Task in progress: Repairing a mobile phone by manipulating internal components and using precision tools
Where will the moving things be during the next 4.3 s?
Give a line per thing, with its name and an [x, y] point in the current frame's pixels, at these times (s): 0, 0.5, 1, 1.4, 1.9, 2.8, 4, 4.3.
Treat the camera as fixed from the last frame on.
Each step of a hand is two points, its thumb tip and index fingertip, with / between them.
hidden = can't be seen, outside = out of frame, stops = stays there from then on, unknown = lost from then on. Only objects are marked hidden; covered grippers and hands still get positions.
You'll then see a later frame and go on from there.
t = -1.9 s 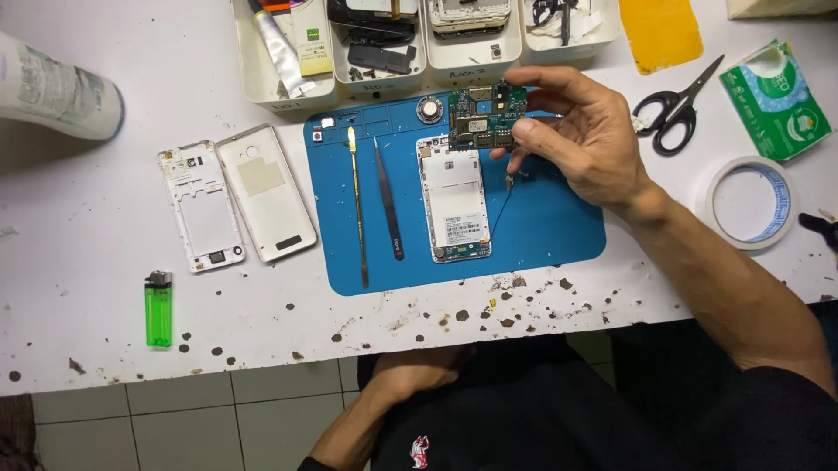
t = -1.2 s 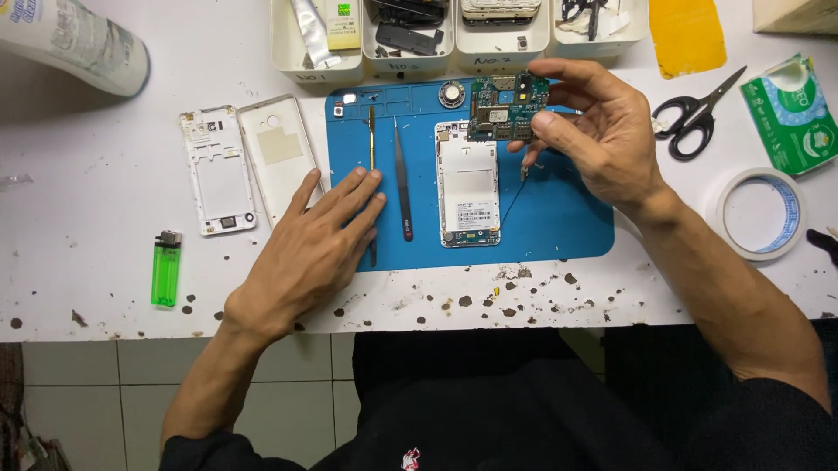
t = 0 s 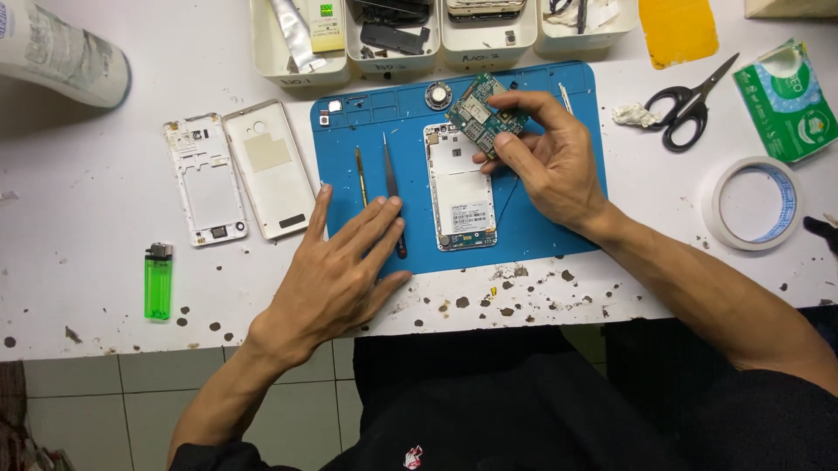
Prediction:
green circuit board: [486, 114] [485, 113] [478, 106] [431, 107] [376, 110] [358, 126] [345, 141] [344, 141]
gold metal pry tool: [363, 190] [364, 188] [359, 182] [359, 198] [363, 205] [366, 215] [378, 222] [396, 232]
left hand: [413, 275]/[404, 220] [404, 268]/[400, 232] [404, 274]/[395, 235] [409, 296]/[394, 240] [419, 304]/[395, 241] [411, 306]/[393, 260] [416, 304]/[420, 271] [412, 307]/[415, 271]
right hand: [498, 136]/[492, 103] [497, 139]/[491, 105] [500, 132]/[493, 94] [455, 119]/[448, 71] [399, 121]/[377, 78] [375, 130]/[360, 93] [356, 160]/[350, 108] [356, 161]/[348, 109]

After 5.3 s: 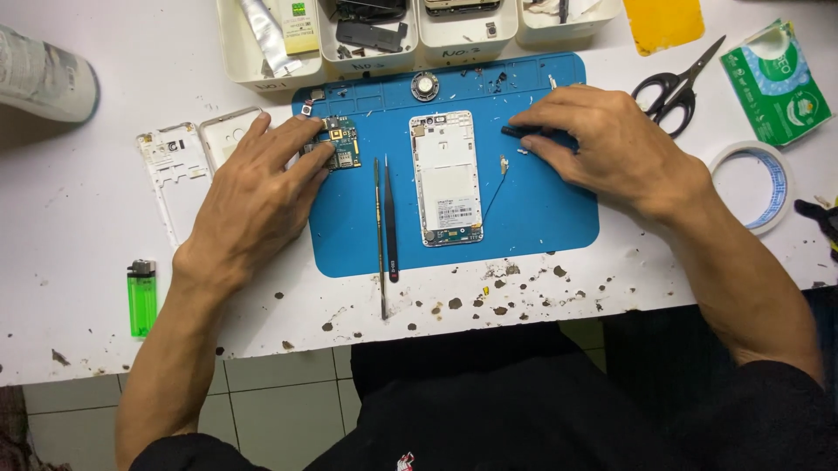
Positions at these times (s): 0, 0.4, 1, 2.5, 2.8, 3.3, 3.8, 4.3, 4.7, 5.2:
left hand: [326, 172]/[333, 143] [370, 172]/[376, 135] [422, 180]/[441, 118] [410, 135]/[395, 127] [429, 251]/[441, 117] [432, 246]/[446, 121] [432, 255]/[452, 121] [437, 253]/[448, 115] [417, 145]/[421, 128] [416, 190]/[470, 166]
right hand: [524, 149]/[509, 120] [528, 132]/[510, 114] [500, 161]/[489, 131] [499, 150]/[508, 122] [483, 248]/[469, 110] [478, 246]/[467, 120] [479, 244]/[467, 125] [493, 240]/[473, 119] [525, 154]/[517, 140] [520, 162]/[513, 152]

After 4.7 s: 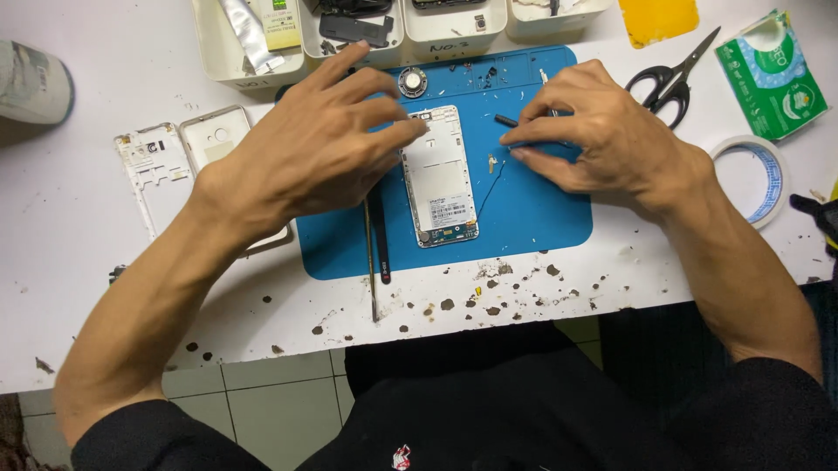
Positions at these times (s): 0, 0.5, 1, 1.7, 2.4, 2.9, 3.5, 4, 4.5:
gold metal pry tool: [371, 249] [371, 249] [371, 249] [361, 244] [358, 186] [342, 288] stops
black tweezers: [380, 225] [380, 225] [380, 225] [370, 218] [363, 189] [362, 226] stops
left hand: [404, 145]/[408, 127] [405, 190]/[460, 164] [406, 210]/[446, 150] [390, 254]/[378, 229] [372, 235]/[358, 227] [429, 208]/[418, 157] [430, 204]/[415, 156] [427, 200]/[413, 152] [365, 138]/[360, 135]
right hand: [515, 151]/[507, 138] [511, 161]/[503, 150] [505, 171]/[496, 155] [454, 244]/[457, 143] [482, 208]/[460, 135] [537, 140]/[527, 100] [531, 136]/[521, 103] [558, 97]/[555, 74] [549, 97]/[552, 78]

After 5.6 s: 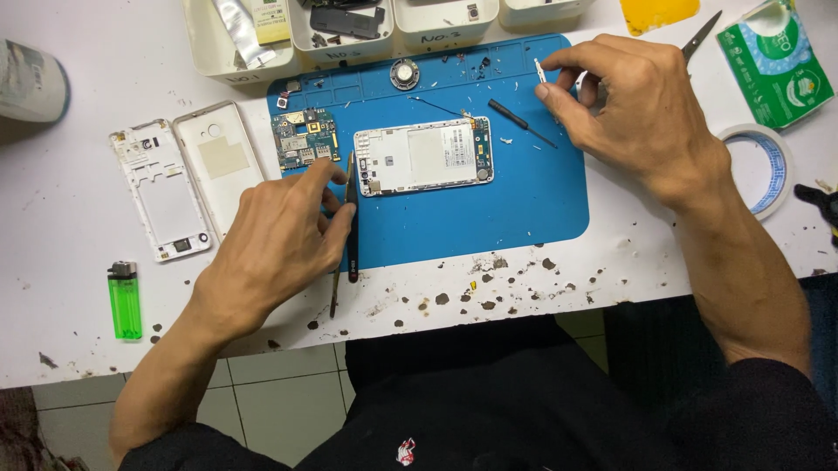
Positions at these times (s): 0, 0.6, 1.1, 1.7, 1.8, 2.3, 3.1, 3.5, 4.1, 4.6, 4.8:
gold metal pry tool: [343, 235] [342, 230] [342, 231] [330, 236] [317, 235] [378, 234] [460, 212] [461, 208] [447, 204] stops
left hand: [343, 205]/[341, 186] [334, 247]/[333, 209] [332, 246]/[331, 227] [317, 253]/[320, 215] [309, 258]/[305, 220] [364, 260]/[363, 219] [423, 212]/[421, 211] [425, 205]/[418, 209] [424, 194]/[417, 179] [420, 182]/[414, 184] [419, 183]/[411, 180]
right hand: [543, 88]/[545, 68] [537, 90]/[542, 70] [539, 91]/[543, 72] [537, 94]/[540, 72] [535, 94]/[538, 74] [459, 181]/[451, 156] [485, 215]/[505, 212] [496, 213]/[505, 200] [461, 197]/[457, 173] [453, 182]/[463, 174] [456, 187]/[463, 178]

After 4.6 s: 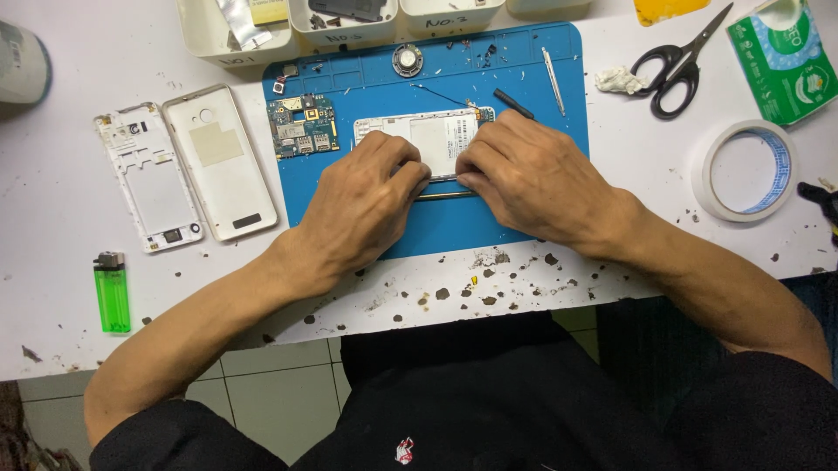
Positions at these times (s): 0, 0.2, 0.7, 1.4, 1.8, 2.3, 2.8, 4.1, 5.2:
gold metal pry tool: [452, 195] [452, 195] [476, 190] [587, 84] [524, 89] [467, 80] [463, 81] [457, 83] [490, 67]
left hand: [423, 173]/[417, 175] [422, 174]/[414, 171] [403, 187]/[412, 121] [405, 172]/[419, 113] [412, 170]/[415, 108] [416, 174]/[418, 117] [416, 176]/[415, 127] [414, 176]/[411, 132] [413, 175]/[407, 144]
right hand: [457, 173]/[467, 165] [460, 178]/[468, 170] [488, 195]/[496, 180] [530, 126]/[539, 111] [491, 114]/[497, 93] [449, 96]/[453, 76] [449, 88]/[450, 77] [446, 86]/[441, 76] [474, 76]/[481, 63]

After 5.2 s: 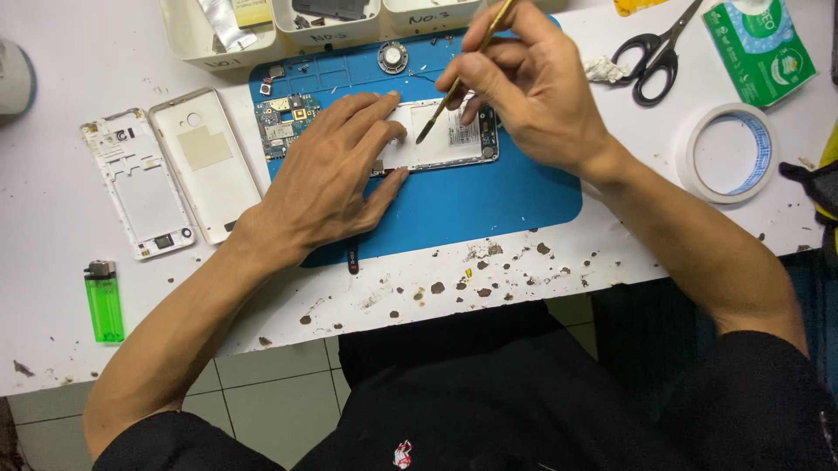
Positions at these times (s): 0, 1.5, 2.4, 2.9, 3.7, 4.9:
gold metal pry tool: [474, 58] [558, 227] [549, 225] [578, 205] [487, 72] [539, 71]
left hand: [404, 170]/[396, 139] [433, 161]/[420, 159] [432, 162]/[420, 156] [431, 165]/[439, 166] [411, 164]/[404, 162] [375, 142]/[362, 135]
right hand: [459, 67]/[464, 55] [530, 213]/[523, 206] [525, 218]/[516, 205] [546, 194]/[533, 183] [466, 87]/[448, 62] [532, 90]/[503, 81]

